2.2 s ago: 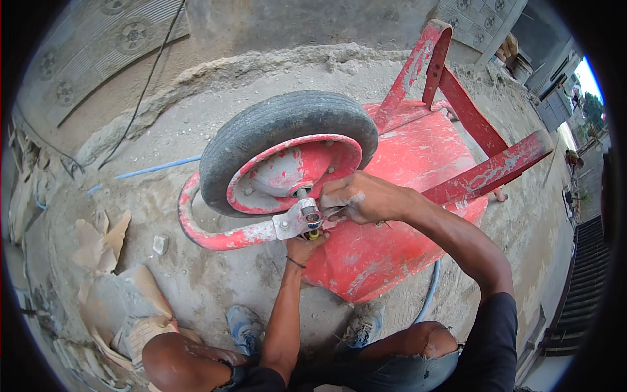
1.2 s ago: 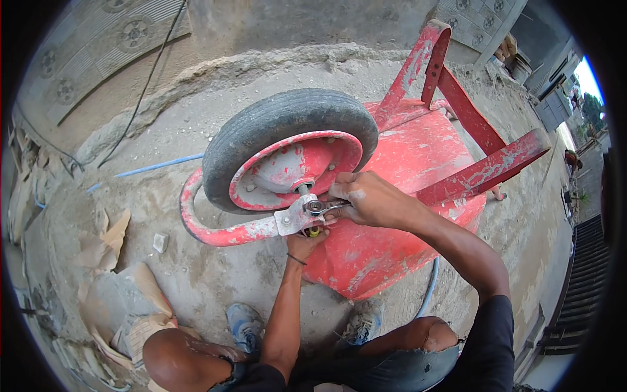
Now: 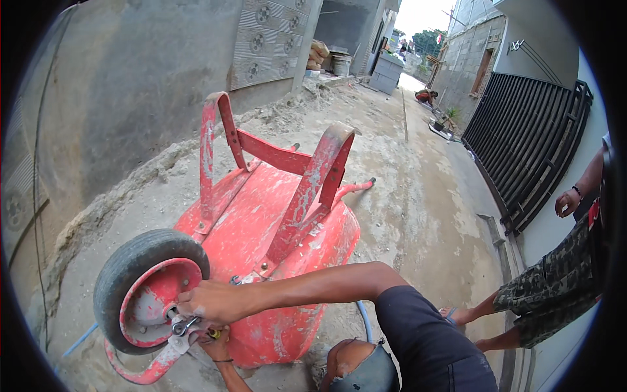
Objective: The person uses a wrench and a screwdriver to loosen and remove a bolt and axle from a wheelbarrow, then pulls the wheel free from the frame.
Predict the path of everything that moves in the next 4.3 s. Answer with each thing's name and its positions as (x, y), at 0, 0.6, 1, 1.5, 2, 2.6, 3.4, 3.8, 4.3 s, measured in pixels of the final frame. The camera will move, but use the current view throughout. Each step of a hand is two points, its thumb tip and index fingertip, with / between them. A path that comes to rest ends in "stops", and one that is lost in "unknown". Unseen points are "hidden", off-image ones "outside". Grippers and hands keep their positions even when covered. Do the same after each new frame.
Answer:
silver combination wrench: (190, 321) (224, 305) (239, 321) (230, 335) (211, 346) (233, 353) (261, 378) (260, 371) (271, 377)
yellow-handled screwdriver: (215, 334) (210, 332) (219, 337) (224, 363) (229, 383) (234, 385) (241, 388) stops
small metal bolt: hidden (195, 316) (195, 316) (195, 316) hidden hidden hidden hidden (252, 384)
left hand: (228, 326)/(215, 325) (229, 321)/(222, 323) (232, 325)/(217, 319) (218, 337)/(215, 339) (237, 384)/(225, 381) (237, 388)/(223, 388) outside outside (248, 384)/(245, 385)
right hand: (205, 321)/(195, 309) (227, 315)/(224, 302) (229, 334)/(233, 330) (211, 328)/(207, 331) (196, 332)/(195, 336) (215, 327)/(217, 330) (266, 383)/(263, 378) (258, 383)/(258, 378) (263, 385)/(266, 382)

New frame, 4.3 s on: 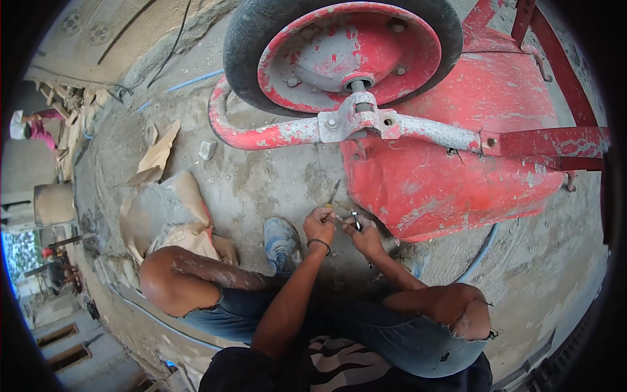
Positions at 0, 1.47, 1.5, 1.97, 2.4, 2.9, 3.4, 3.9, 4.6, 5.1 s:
silver combination wrench: (358, 225) (396, 257) (397, 255) (405, 230) (391, 239) (387, 270) (362, 291) (437, 186) (377, 193) (398, 194)
small metal bolt: (340, 219) (396, 241) (397, 239) hidden hidden hidden hidden hidden hidden hidden
left hand: (333, 212)/(330, 209) (374, 241)/(376, 233) (378, 241)/(381, 233) (324, 183)/(321, 179) (245, 136)/(240, 136) (249, 141)/(249, 138) (290, 155)/(287, 146) (204, 134)/(211, 124) (322, 128)/(330, 114) (337, 197)/(331, 190)
right hand: (344, 226)/(348, 225) (375, 252)/(379, 242) (378, 252)/(382, 241) (389, 239)/(396, 221) (390, 251)/(390, 234) (387, 275)/(385, 263) (365, 298)/(363, 288) (420, 204)/(427, 178) (380, 214)/(383, 182) (400, 211)/(403, 195)

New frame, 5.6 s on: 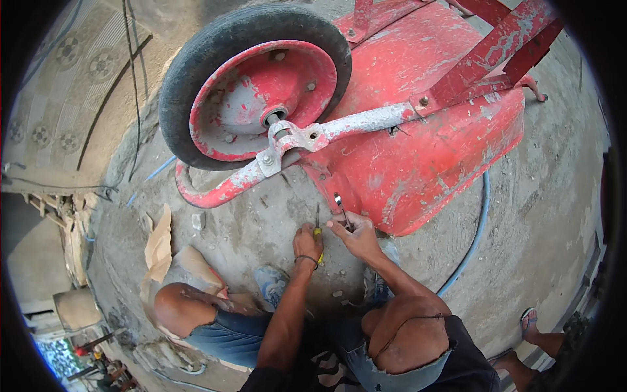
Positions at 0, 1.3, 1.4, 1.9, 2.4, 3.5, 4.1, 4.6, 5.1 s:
silver combination wrench: (344, 214) (309, 199) (308, 198) (303, 183) (305, 176) (408, 241) (357, 198) (335, 181) (311, 199)
yellow-handled screwdriver: (318, 235) (291, 193) (290, 191) (286, 186) (291, 181) hidden (317, 183) (310, 183) (303, 183)
left hand: (321, 234)/(311, 228) (266, 180)/(263, 164) (268, 178)/(265, 163) (267, 176)/(263, 160) (289, 183)/(283, 171) (330, 173)/(325, 172) (309, 182)/(304, 173) (280, 162)/(272, 145) (276, 161)/(268, 156)
right hand: (328, 225)/(333, 224) (297, 209)/(302, 192) (295, 208)/(300, 191) (289, 196)/(295, 186) (292, 187)/(292, 175) (373, 228)/(369, 235) (339, 185)/(324, 183) (323, 177)/(305, 175) (317, 181)/(299, 177)

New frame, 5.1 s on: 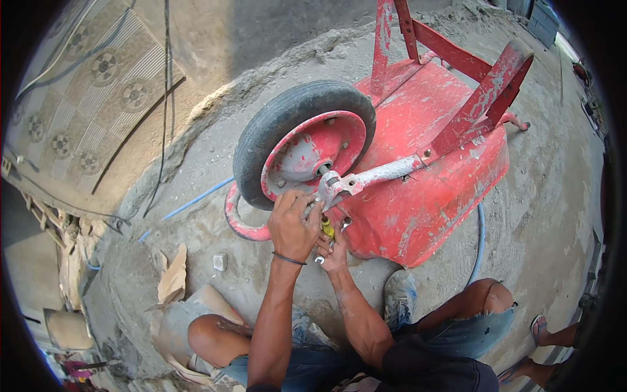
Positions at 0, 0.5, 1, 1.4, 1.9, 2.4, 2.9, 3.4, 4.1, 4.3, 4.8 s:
yellow-handled screwdriver: (327, 227) (325, 229) (327, 227) (322, 224) (322, 228) (320, 229) (322, 225) (320, 226) (312, 235) (311, 238) (318, 236)
right hand: (339, 225)/(323, 222) (334, 226)/(318, 225) (337, 223)/(321, 221) (331, 224)/(317, 223) (331, 226)/(320, 223) (329, 225)/(317, 224) (334, 220)/(316, 221) (329, 222)/(315, 219) (309, 238)/(305, 227) (306, 243)/(302, 232) (305, 239)/(318, 229)

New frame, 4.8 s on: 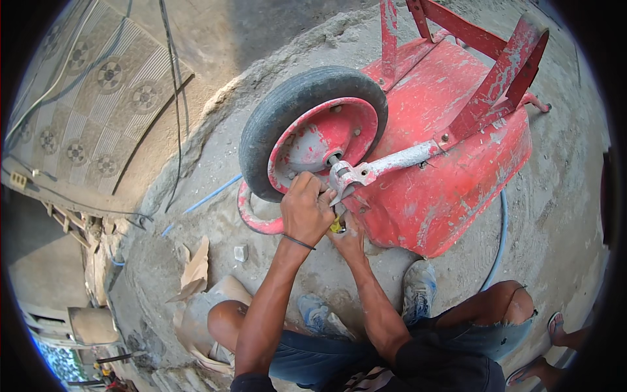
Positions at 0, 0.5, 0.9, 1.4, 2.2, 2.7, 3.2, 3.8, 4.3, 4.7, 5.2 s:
silver combination wrench: (343, 224) (351, 229) (350, 218) (349, 230) (351, 222) (355, 221) (357, 222) (351, 221) (352, 224) (351, 222) (362, 225)
yellow-handled screwdriver: (336, 225) (339, 225) (342, 217) (339, 221) (343, 218) (344, 217) (347, 217) (343, 217) (341, 216) (341, 218) (351, 216)
right hand: (323, 228)/(336, 218) (331, 241)/(337, 223) (330, 223)/(348, 211) (334, 228)/(339, 218) (331, 225)/(343, 216) (333, 226)/(350, 218) (333, 225)/(347, 215) (331, 223)/(345, 216) (337, 221)/(344, 213) (331, 221)/(344, 212) (339, 222)/(349, 210)

